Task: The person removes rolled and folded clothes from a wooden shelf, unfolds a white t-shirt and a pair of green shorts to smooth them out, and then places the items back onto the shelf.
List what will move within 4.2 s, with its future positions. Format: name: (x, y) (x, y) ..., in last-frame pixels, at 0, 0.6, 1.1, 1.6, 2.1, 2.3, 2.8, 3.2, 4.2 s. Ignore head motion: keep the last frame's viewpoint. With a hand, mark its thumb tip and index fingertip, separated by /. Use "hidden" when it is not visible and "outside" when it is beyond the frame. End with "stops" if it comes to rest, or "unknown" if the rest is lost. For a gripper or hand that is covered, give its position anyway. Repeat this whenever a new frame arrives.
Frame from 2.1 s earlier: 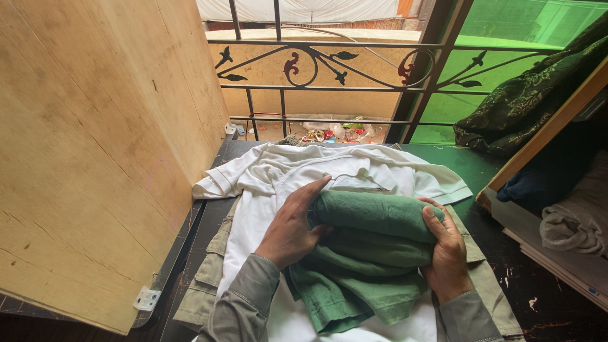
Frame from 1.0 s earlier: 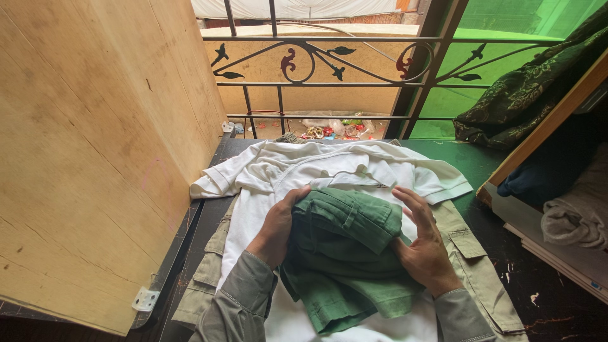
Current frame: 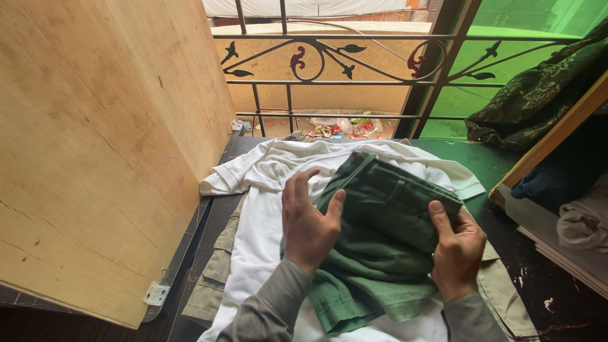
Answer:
green linen shorts: (380, 237) (357, 222) (382, 229) (376, 239) (390, 236) (419, 229) (476, 287) hidden (337, 225)
left hand: (341, 192)/(317, 171) (419, 243)/(393, 208) (315, 177)/(322, 177) (293, 182)/(288, 172) (272, 197)/(255, 154) (283, 206)/(202, 114) unknown
right hand: (436, 205)/(430, 201) (412, 230)/(417, 209) (493, 206)/(501, 205) (478, 205)/(487, 205) (540, 198)/(544, 184) (551, 226)/outside unknown

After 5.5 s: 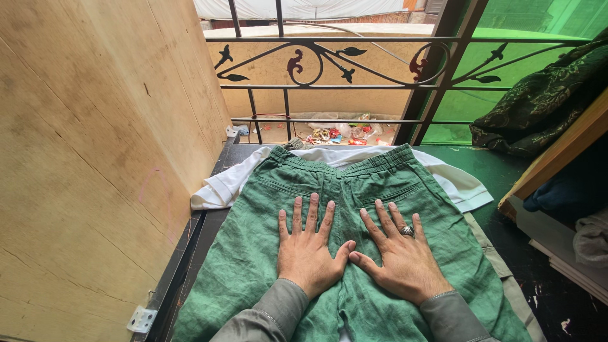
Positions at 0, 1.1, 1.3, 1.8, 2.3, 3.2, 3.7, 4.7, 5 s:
right hand: (353, 258)/(362, 209) (353, 260)/(364, 212) (351, 260)/(363, 211) (352, 259)/(361, 210) (353, 255)/(363, 211) (362, 258)/(373, 219) (374, 255)/(392, 230) outside outside

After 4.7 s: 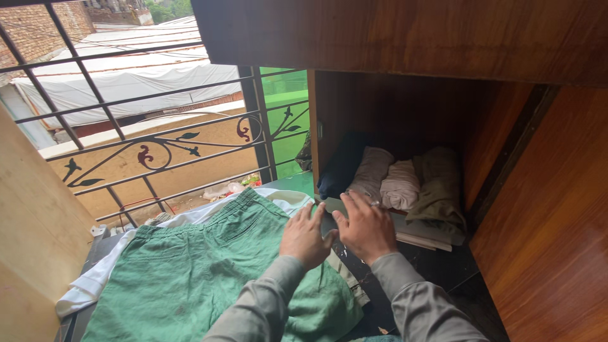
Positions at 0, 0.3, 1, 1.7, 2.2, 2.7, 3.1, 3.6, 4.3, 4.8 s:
olive khaki cargo shorts: (439, 188) (439, 188) (447, 173) (442, 177) (403, 178) (258, 218) (196, 246) (214, 251) (207, 258) (206, 263)
left hand: (335, 235)/(321, 203) (395, 230)/(389, 192) (422, 217)/(434, 188) (416, 229)/(437, 182) (392, 202)/(389, 165) (235, 237)/(228, 214) (161, 274)/(160, 256) (173, 265)/(182, 251) (156, 262)/(168, 251) (154, 263)/(163, 253)
right hand: (337, 212)/(345, 194) (408, 195)/(420, 175) (425, 223)/(446, 185) (437, 201)/(444, 177) (384, 201)/(389, 167) (286, 242)/(291, 184) (239, 248)/(243, 204) (267, 233)/(258, 212) (256, 236)/(245, 215) (254, 238)/(250, 213)

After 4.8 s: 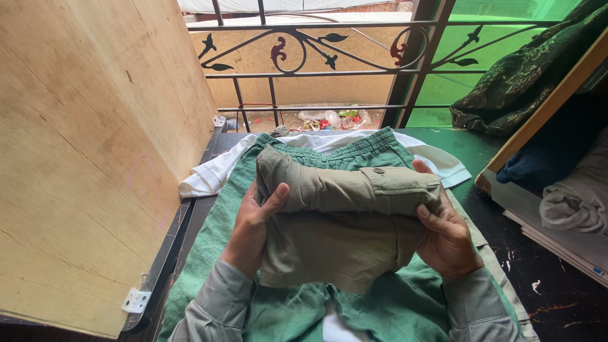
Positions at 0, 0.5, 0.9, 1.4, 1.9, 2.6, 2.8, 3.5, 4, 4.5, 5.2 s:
olive khaki cargo shorts: (342, 211) (340, 217) (345, 224) (346, 226) (348, 229) (344, 232) (342, 231) (347, 231) (350, 232) (347, 228) (346, 226)
left hand: (284, 188)/(289, 175) (279, 205)/(289, 186) (289, 223)/(280, 167) (291, 226)/(297, 183) (292, 224)/(294, 181) (290, 229)/(289, 186) (289, 230)/(287, 186) (288, 228)/(287, 184) (288, 228)/(283, 182) (288, 228)/(282, 177) (290, 222)/(286, 176)
right hand: (419, 206)/(412, 165) (404, 205)/(403, 167) (402, 199)/(391, 177) (399, 213)/(390, 180) (399, 220)/(394, 182) (394, 226)/(390, 187) (395, 229)/(388, 188) (400, 228)/(392, 185) (397, 228)/(390, 188) (399, 228)/(396, 186) (398, 220)/(394, 185)

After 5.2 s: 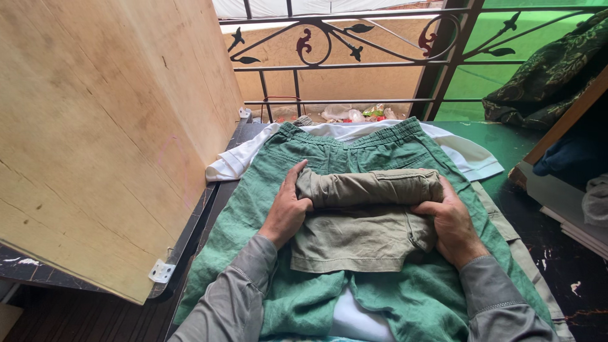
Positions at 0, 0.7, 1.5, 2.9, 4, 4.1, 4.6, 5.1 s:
olive khaki cargo shorts: (364, 211) (364, 205) (367, 213) (366, 215) (366, 228) (367, 229) (364, 227) (365, 224)
left hand: (308, 205)/(305, 161) (306, 200)/(307, 151) (305, 188)/(312, 168) (314, 206)/(314, 169) (307, 211)/(312, 180) (312, 212)/(317, 178) (311, 177)/(304, 178) (304, 195)/(306, 177)
right hand: (418, 206)/(415, 171) (416, 204)/(421, 161) (424, 202)/(420, 165) (429, 210)/(431, 163) (416, 210)/(416, 169) (417, 210)/(418, 171) (421, 183)/(417, 179) (421, 194)/(423, 170)

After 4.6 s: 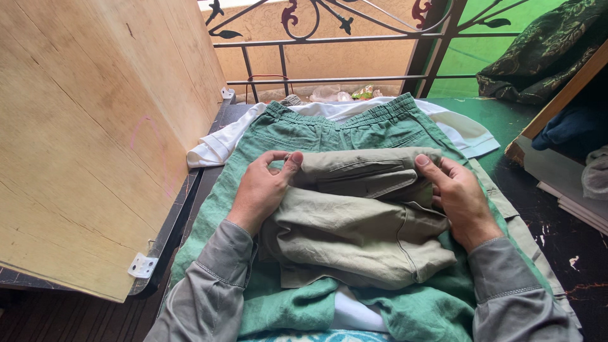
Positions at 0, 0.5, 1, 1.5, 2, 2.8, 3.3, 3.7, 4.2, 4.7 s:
olive khaki cargo shorts: (359, 211) (360, 209) (362, 201) (366, 204) (367, 207) (356, 204) (376, 199) (357, 198) (365, 198) (358, 193)
left hand: (300, 158)/(293, 161) (293, 179)/(296, 159) (303, 162)/(301, 175) (309, 175)/(305, 173) (315, 180)/(316, 137) (292, 147)/(306, 165) (320, 150)/(312, 151) (387, 199)/(369, 172) (351, 175)/(354, 168) (233, 132)/(230, 125)
right hand: (421, 161)/(416, 158) (420, 174)/(422, 147) (441, 153)/(425, 144) (450, 151)/(434, 147) (446, 150)/(421, 152) (416, 171)/(411, 152) (452, 138)/(442, 143) (380, 190)/(375, 163) (417, 154)/(408, 145) (522, 139)/(523, 134)

